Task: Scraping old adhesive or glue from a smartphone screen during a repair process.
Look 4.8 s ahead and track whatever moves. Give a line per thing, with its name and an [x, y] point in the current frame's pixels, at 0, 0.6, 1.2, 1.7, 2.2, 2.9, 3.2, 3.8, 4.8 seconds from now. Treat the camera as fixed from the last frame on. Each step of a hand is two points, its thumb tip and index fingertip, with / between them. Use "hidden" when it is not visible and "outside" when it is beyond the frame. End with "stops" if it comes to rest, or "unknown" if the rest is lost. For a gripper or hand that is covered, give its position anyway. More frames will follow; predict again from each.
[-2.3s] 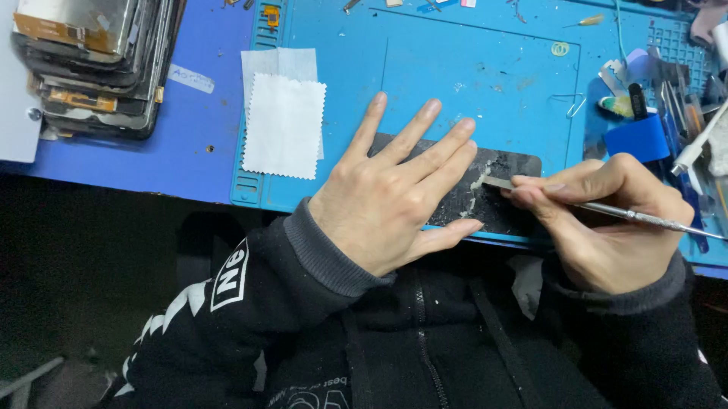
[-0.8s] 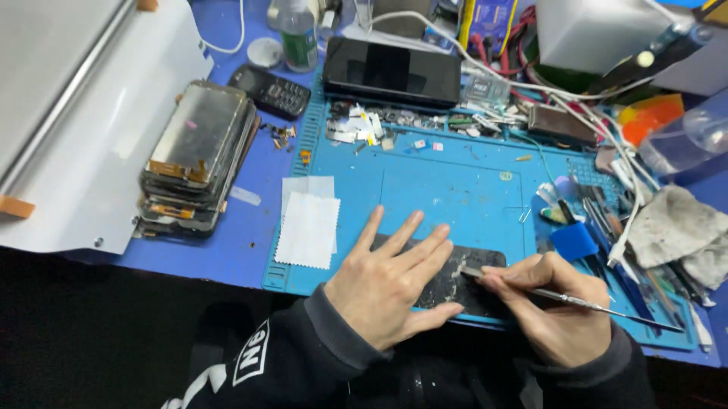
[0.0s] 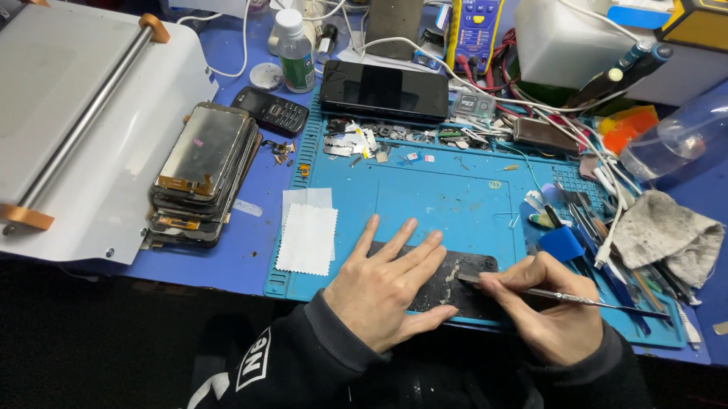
right hand: [491, 285]/[510, 292] [484, 284]/[504, 286] [485, 283]/[506, 287] [492, 281]/[509, 286] [507, 271]/[522, 261] [502, 275]/[516, 269] [503, 272]/[511, 264] [498, 279]/[512, 277] [490, 276]/[508, 282]

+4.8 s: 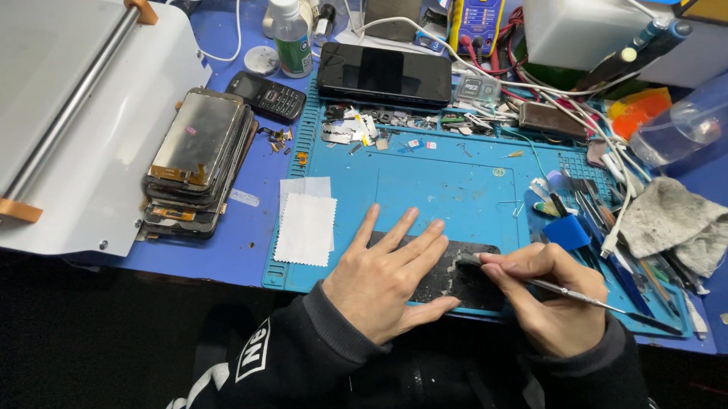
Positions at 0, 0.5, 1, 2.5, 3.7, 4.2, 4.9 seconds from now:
metal scraper tool: [565, 292] [553, 293] [562, 295] [478, 270] [496, 285] [482, 296] [463, 294]
right hand: [493, 270]/[512, 276] [484, 280]/[501, 282] [490, 267]/[511, 273] [478, 274]/[462, 258] [500, 290]/[482, 266] [482, 281]/[471, 256] [472, 284]/[460, 261]

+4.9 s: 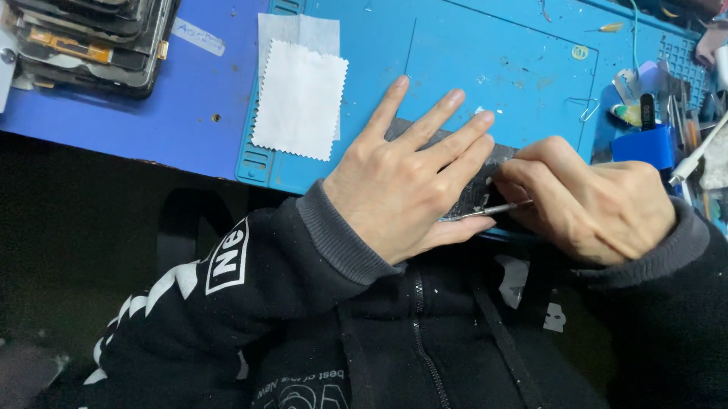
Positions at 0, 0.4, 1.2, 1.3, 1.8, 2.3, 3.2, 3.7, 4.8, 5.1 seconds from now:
metal scraper tool: [503, 208] [510, 212] [605, 188] [635, 214] [629, 331] [601, 318] hidden hidden [656, 184] [636, 184]
left hand: [485, 229]/[478, 137] [486, 230]/[480, 137] [495, 228]/[492, 135] [497, 230]/[494, 135] [498, 231]/[497, 142] [500, 229]/[504, 140] [428, 203]/[473, 123] [399, 227]/[444, 159] [474, 246]/[468, 157] [475, 245]/[466, 158]
right hand: [517, 195]/[511, 166] [519, 213]/[518, 179] [599, 191]/[597, 168] [586, 202]/[618, 163] [603, 342]/[594, 305] [578, 338]/[588, 340] outside [597, 353]/[600, 364] [570, 176]/[607, 178] [561, 166]/[598, 173]

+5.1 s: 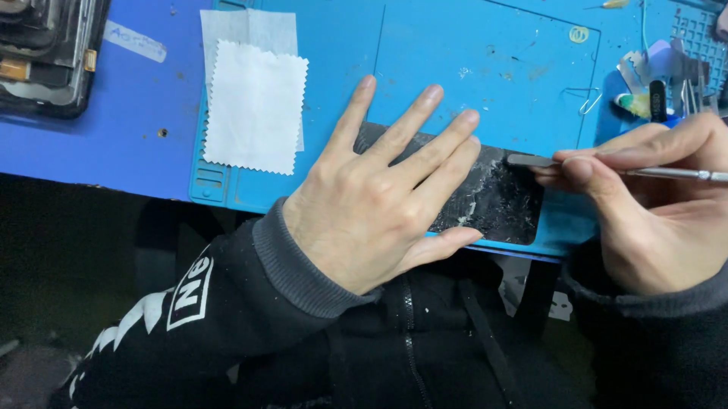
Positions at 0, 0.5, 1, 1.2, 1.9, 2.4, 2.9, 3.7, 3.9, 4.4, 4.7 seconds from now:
metal scraper tool: [671, 173] [664, 163] [665, 174] [670, 179] [635, 216] [630, 230] [628, 231] [638, 190] [650, 199] [670, 213] [666, 207]
left hand: [475, 245]/[467, 144] [475, 245]/[469, 143] [478, 250]/[469, 146] [477, 246]/[476, 146] [470, 265]/[472, 171] [483, 262]/[493, 167] [476, 255]/[495, 165] [477, 269]/[475, 165] [480, 268]/[476, 166] [483, 265]/[491, 165] [484, 266]/[491, 168]
right hand: [580, 150]/[625, 159] [572, 152]/[615, 159] [568, 161]/[615, 164] [569, 162]/[611, 185] [539, 197]/[562, 206] [538, 202]/[569, 206] [547, 199]/[573, 202] [543, 181]/[562, 186] [554, 182]/[575, 190] [560, 189]/[591, 206] [555, 192]/[584, 202]

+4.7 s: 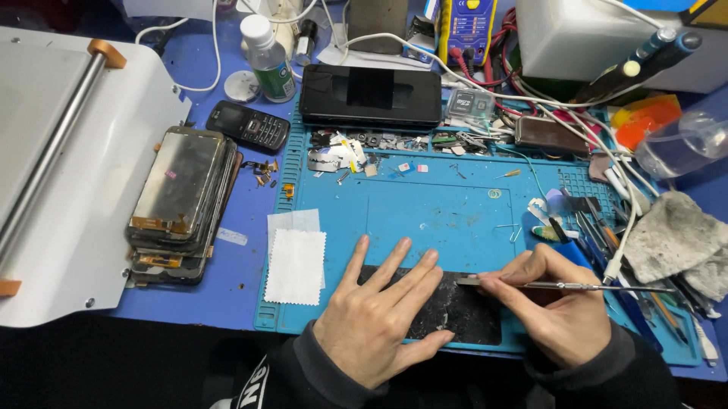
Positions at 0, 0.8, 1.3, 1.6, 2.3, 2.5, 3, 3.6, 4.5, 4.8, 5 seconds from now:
metal scraper tool: [564, 286] [546, 290] [549, 293] [546, 295] [538, 294] [542, 294] [537, 296] [538, 297] stops

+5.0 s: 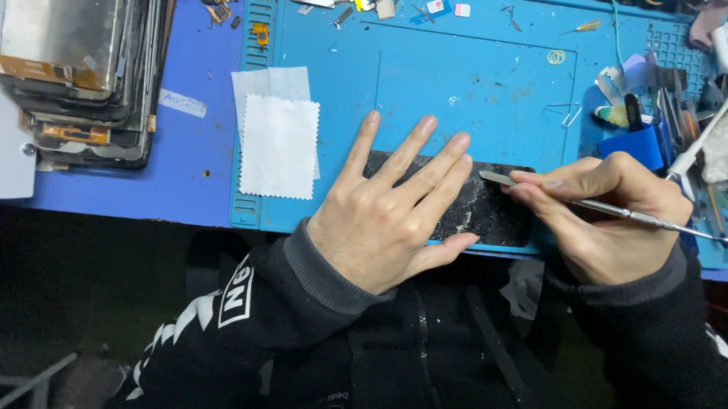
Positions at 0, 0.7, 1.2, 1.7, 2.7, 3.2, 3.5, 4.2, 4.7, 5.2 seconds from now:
metal scraper tool: [614, 210] [621, 215] [629, 218] [614, 206] [622, 208] [628, 211] [623, 204] [614, 203] [622, 207] [633, 211]
right hand: [528, 187]/[574, 198] [531, 190]/[576, 201] [535, 188]/[573, 208] [528, 187]/[551, 193] [532, 187]/[559, 195] [538, 184]/[582, 199] [539, 175]/[577, 193] [535, 179]/[573, 194] [535, 176]/[574, 196] [539, 182]/[582, 207]

